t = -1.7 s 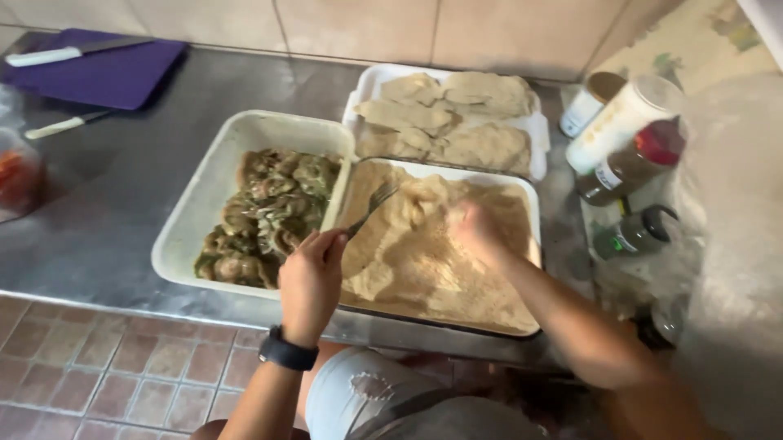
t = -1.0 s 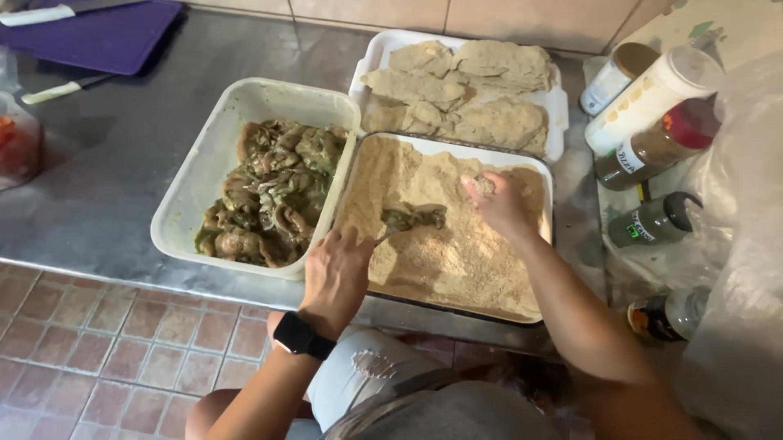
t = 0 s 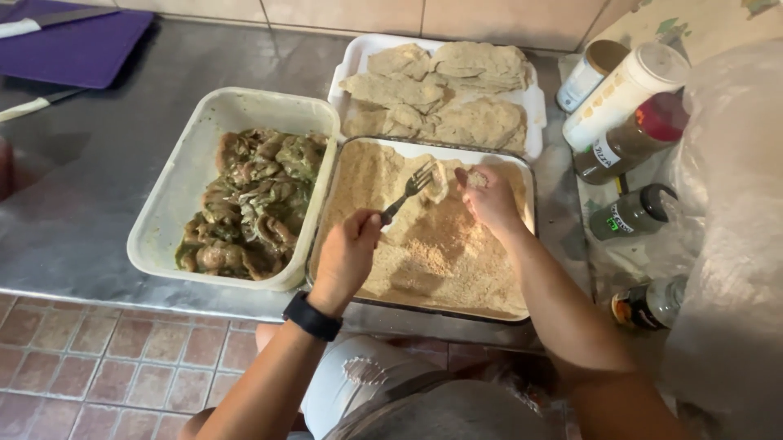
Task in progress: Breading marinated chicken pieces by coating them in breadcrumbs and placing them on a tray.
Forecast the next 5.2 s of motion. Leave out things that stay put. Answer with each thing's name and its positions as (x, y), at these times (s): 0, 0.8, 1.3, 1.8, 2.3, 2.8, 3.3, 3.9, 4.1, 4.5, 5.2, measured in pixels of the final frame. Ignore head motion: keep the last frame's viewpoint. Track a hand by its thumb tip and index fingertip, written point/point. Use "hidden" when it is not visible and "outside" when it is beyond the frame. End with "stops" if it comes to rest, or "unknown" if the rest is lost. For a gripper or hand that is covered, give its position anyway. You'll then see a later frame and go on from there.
metal fork: (403, 198) (391, 223) (382, 238) (383, 241) (361, 239) (362, 227) (385, 215) (237, 202) (207, 227) (206, 228) hidden
small chicken piece: (425, 196) (417, 213) (407, 215) (408, 218) (403, 220) (405, 209) (413, 204) (405, 190) hidden hidden hidden
left hand: (377, 219)/(386, 220) (360, 258)/(372, 249) (349, 270)/(363, 257) (363, 265)/(374, 257) (341, 265)/(352, 251) (343, 264)/(349, 247) (364, 250)/(371, 236) (220, 229)/(225, 211) (192, 251)/(198, 232) (180, 264)/(194, 260) (228, 196)/(233, 204)
right hand: (462, 188)/(462, 176) (463, 180)/(469, 181) (454, 186)/(460, 186) (447, 192)/(456, 187) (445, 216)/(449, 203) (412, 213)/(427, 201) (398, 239)/(440, 219) (384, 195)/(380, 161) (375, 195)/(375, 162) (372, 197)/(371, 159) (368, 203)/(376, 167)

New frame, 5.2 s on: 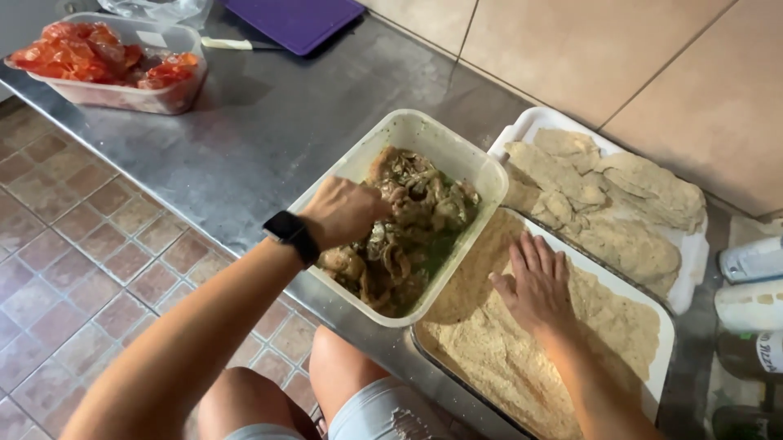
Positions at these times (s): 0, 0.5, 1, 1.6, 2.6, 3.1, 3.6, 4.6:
left hand: (376, 212)/(375, 221) (368, 218)/(355, 233) (396, 224)/(387, 230) (330, 210)/(330, 214) (323, 207)/(324, 215) (366, 220)/(366, 231) (389, 229)/(388, 240) (408, 219)/(409, 222)

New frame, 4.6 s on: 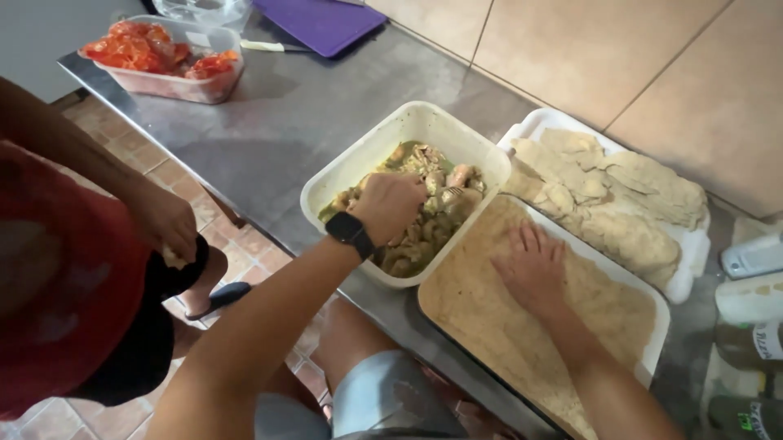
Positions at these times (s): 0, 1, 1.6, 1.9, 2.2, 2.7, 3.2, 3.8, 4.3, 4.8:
metal fork: (433, 196) (413, 193) (404, 204) (416, 198) hidden hidden hidden (416, 209) hidden hidden
left hand: (414, 200)/(415, 202) (401, 208)/(404, 212) (399, 213)/(399, 215) (401, 211)/(400, 221) (405, 213)/(401, 218) (401, 214)/(399, 208) (399, 218)/(399, 221) (397, 218)/(400, 225) (359, 222)/(359, 213) (386, 225)/(376, 226)
right hand: (494, 258)/(513, 229) (521, 253)/(509, 246) (538, 250)/(554, 232) (476, 340)/(513, 264) (548, 306)/(558, 294) (479, 246)/(497, 215) (457, 270)/(461, 240) (514, 291)/(532, 289) (545, 255)/(555, 222) unknown

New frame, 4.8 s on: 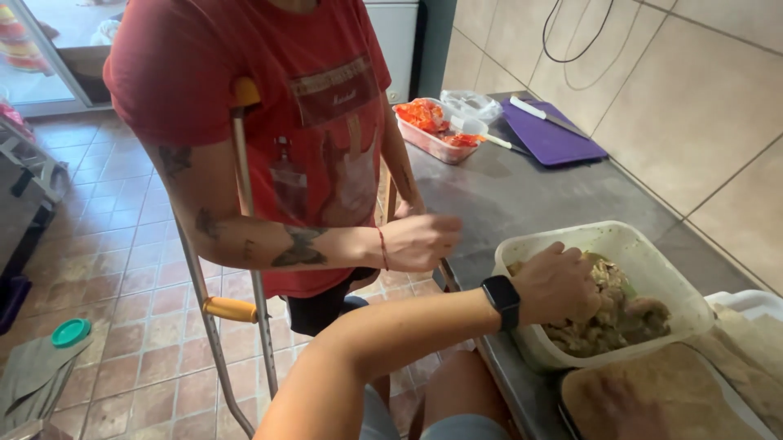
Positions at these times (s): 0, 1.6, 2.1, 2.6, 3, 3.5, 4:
left hand: (587, 291)/(576, 288) (564, 283)/(576, 273) (586, 280)/(591, 281) (577, 206)/(594, 203) (553, 191)/(568, 188) (545, 192)/(561, 188) (520, 188)/(537, 182)

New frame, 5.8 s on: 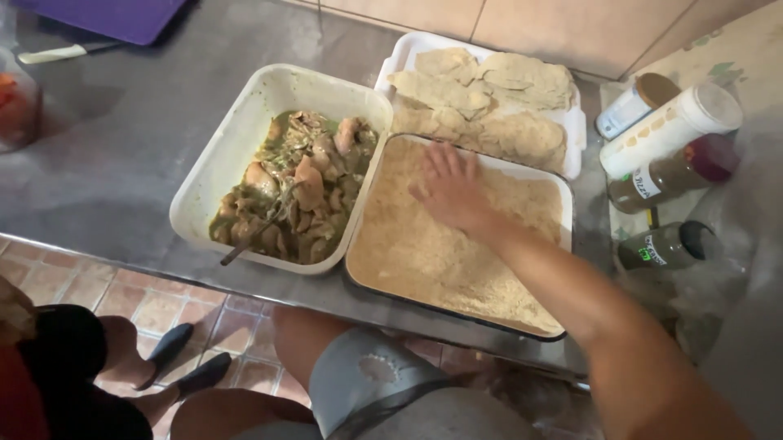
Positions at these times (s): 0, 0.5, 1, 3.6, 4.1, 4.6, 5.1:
small chicken piece: hidden hidden (465, 224) hidden hidden (434, 210) (446, 210)
right hand: (410, 191)/(422, 156) (423, 187)/(431, 160) (462, 218)/(470, 202) unknown

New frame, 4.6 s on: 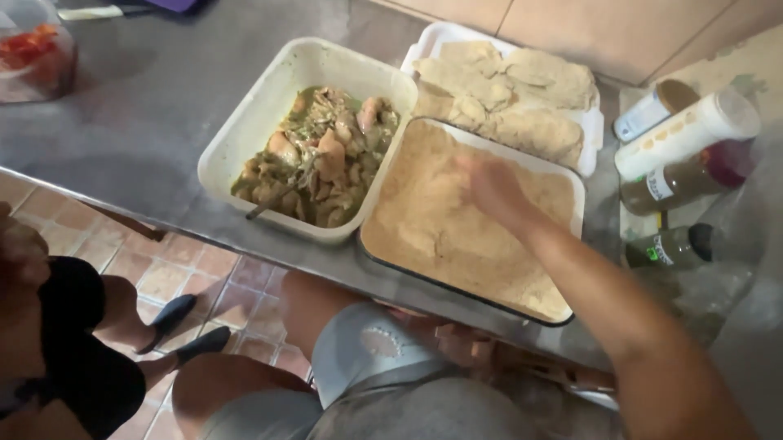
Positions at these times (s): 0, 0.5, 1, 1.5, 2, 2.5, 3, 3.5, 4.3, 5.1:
metal fork: (273, 196) (273, 196) (273, 196) (288, 192) (297, 176) (313, 154) (327, 142) (317, 150) (319, 150) hidden
small chicken piece: (443, 202) (454, 202) (466, 201) (480, 201) (493, 209) (489, 213) (486, 217) (473, 190) (454, 183) hidden
left hand: (15, 210)/outside (62, 310)/(42, 258) (155, 251)/(164, 227) (281, 210)/(265, 197) (265, 199)/(249, 206) (295, 163)/(291, 169) (308, 162)/(308, 172) (309, 161)/(306, 183) (312, 168)/(306, 176) (280, 174)/(265, 184)
right hand: (472, 186)/(460, 173) (400, 174)/(412, 142) (439, 170)/(450, 172) (491, 199)/(485, 169) (407, 231)/(408, 211) (462, 193)/(479, 168) (467, 181)/(478, 171) (480, 209)/(484, 178) (459, 197)/(456, 173) (404, 198)/(412, 160)

